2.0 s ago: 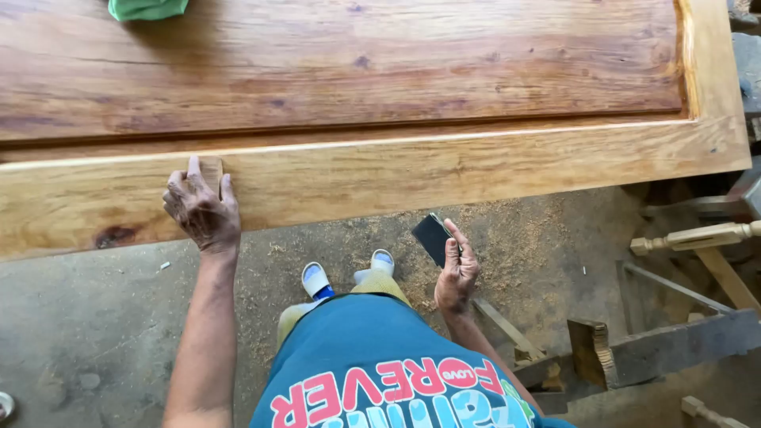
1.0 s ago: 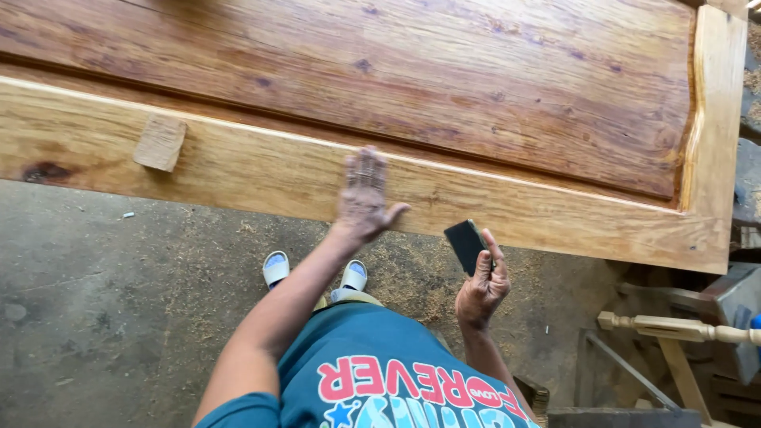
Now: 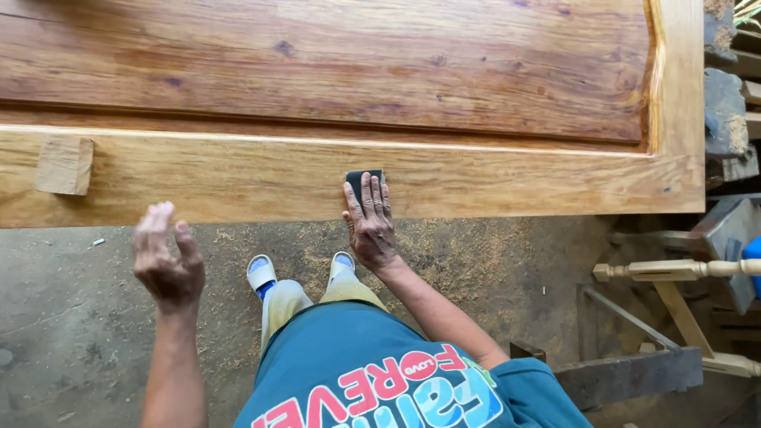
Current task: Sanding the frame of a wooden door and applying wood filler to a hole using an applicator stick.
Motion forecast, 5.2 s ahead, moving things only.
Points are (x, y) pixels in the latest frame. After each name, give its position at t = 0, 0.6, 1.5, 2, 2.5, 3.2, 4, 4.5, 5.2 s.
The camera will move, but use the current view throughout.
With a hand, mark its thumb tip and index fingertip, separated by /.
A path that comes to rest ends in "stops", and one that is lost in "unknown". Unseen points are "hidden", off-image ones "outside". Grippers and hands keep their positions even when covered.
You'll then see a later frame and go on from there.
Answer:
small black sanding pad: (364, 191) (486, 190) (478, 180) (344, 191) (482, 184) (485, 184) (282, 173) (543, 188) (457, 163)
left hand: (174, 222)/(169, 211) (195, 184)/(182, 169) (200, 178)/(189, 165) (204, 184)/(192, 162) (203, 183)/(193, 163) (206, 185)/(193, 164) (207, 188)/(194, 166) (209, 186)/(196, 165) (199, 185)/(191, 170)
right hand: (345, 211)/(348, 185) (480, 200)/(471, 179) (459, 186)/(465, 167) (330, 215)/(324, 190) (461, 195)/(466, 173) (464, 194)/(470, 174) (270, 198)/(261, 172) (526, 192)/(535, 175) (439, 176)/(437, 157)

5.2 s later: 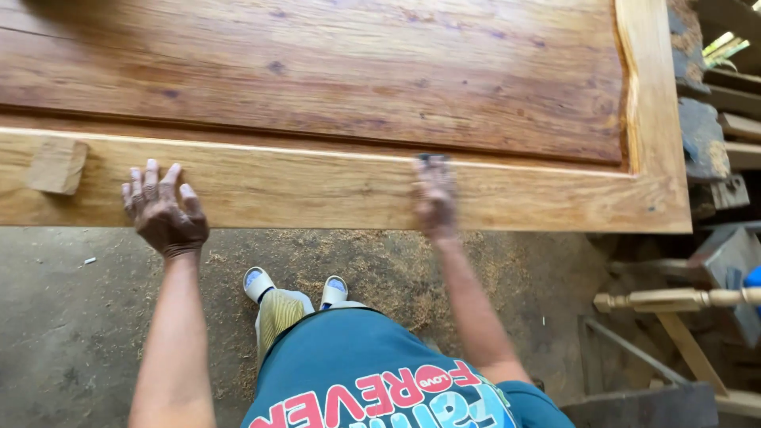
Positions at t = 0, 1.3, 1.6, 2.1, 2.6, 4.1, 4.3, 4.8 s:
small wooden block: (57, 165) (57, 165) (57, 165) (57, 165) (57, 165) (21, 154) (54, 109) (42, 68)
small black sanding pad: (432, 168) (422, 201) (354, 208) (351, 217) (190, 226) (149, 230) (253, 201) (225, 169)
left hand: (183, 183)/(178, 171) (188, 180)/(176, 161) (207, 179)/(182, 159) (203, 190)/(176, 165) (142, 210)/(134, 189) (49, 176)/outside (80, 134)/(27, 101) (28, 114)/outside
right hand: (415, 180)/(413, 163) (405, 216)/(404, 193) (336, 237)/(337, 209) (345, 238)/(349, 207) (193, 255)/(181, 222) (158, 259)/(135, 228) (250, 228)/(249, 196) (207, 189)/(220, 158)

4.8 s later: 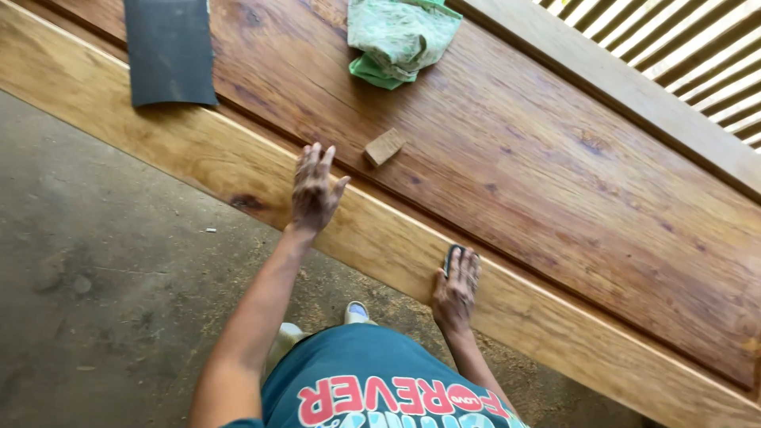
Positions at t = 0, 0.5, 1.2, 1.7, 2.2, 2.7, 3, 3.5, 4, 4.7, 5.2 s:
small black sanding pad: (459, 260) (321, 193) (339, 195) (477, 300) (249, 201) (345, 275) (233, 228) (321, 239) (354, 232) (396, 223) (182, 195)
left hand: (351, 177)/(333, 145) (267, 207)/(255, 168) (249, 215)/(240, 171) (150, 299)/(146, 291) (194, 311)/(195, 311) (185, 341)/(187, 344) (212, 340)/(216, 343) (203, 368)/(211, 370) (94, 308)/(111, 301) outside (11, 206)/(25, 194)
right hand: (437, 270)/(457, 249) (305, 208)/(313, 182) (314, 203)/(324, 178) (463, 299)/(472, 288) (235, 223)/(245, 193) (335, 295)/(340, 268) (236, 265)/(226, 233) (315, 265)/(309, 234) (397, 269)/(413, 252) (414, 219)/(410, 214) (180, 217)/(172, 183)

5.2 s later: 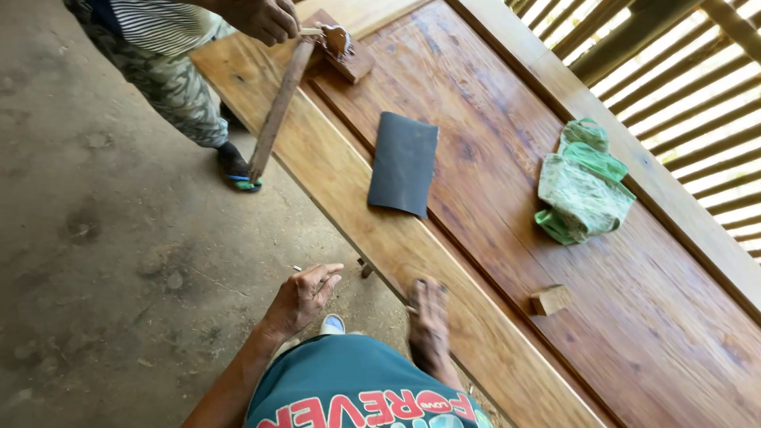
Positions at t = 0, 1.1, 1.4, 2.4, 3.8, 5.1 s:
small black sanding pad: (422, 294) (578, 387) (537, 353) (576, 409) (552, 393) outside
left hand: (338, 278)/(344, 269) (427, 329)/(435, 327) (456, 349)/(464, 348) (539, 366)/(537, 350) (539, 390)/(536, 370) outside
right hand: (410, 309)/(421, 282) (560, 370)/(583, 372) (520, 352)/(540, 341) (559, 420)/(570, 397) (534, 408)/(546, 380) outside

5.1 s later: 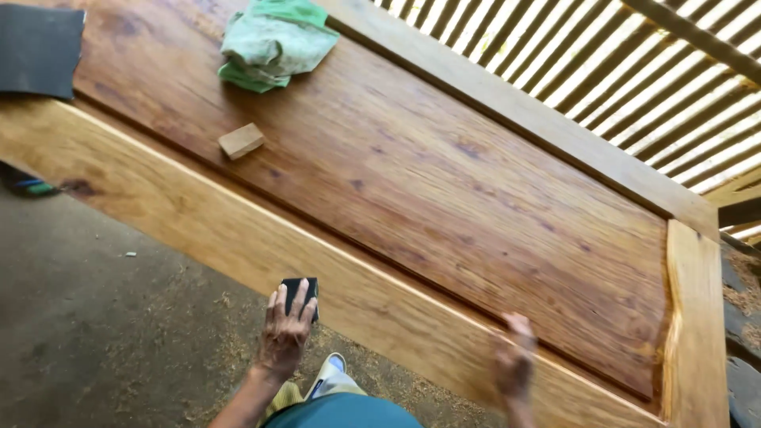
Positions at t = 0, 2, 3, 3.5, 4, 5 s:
small black sanding pad: (300, 297) (354, 276) (404, 293) (488, 310) (545, 367) (520, 394)
left hand: (304, 316)/(311, 294) (371, 286)/(373, 269) (427, 304)/(416, 287) (490, 324)/(503, 312) (546, 383)/(558, 367) (516, 417)/(534, 404)
right hand: (496, 331)/(505, 317) (620, 390)/(629, 369) (624, 399)/(624, 378) (624, 398)/(624, 377) (625, 398)/(625, 379) outside/(669, 414)

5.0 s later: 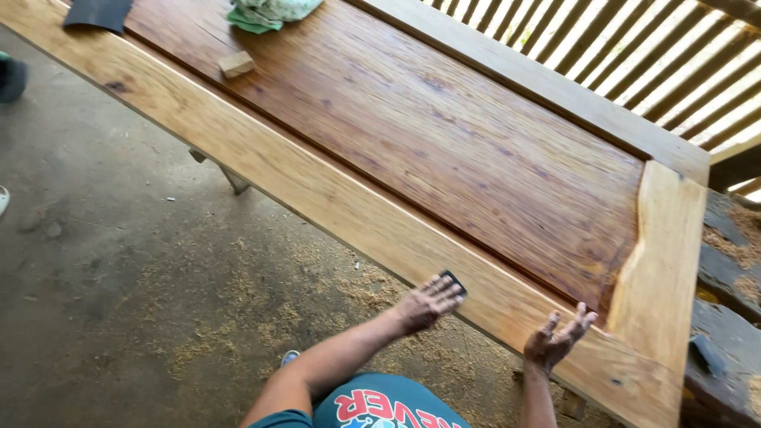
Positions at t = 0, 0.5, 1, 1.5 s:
small black sanding pad: (449, 285) (238, 153) (281, 178) (184, 88)
left hand: (444, 305)/(461, 295) (254, 169)/(255, 153) (271, 194)/(286, 188) (188, 106)/(190, 93)
right hand: (563, 314)/(585, 308) (509, 319)/(538, 322) (406, 163)/(424, 148) (182, 93)/(186, 71)

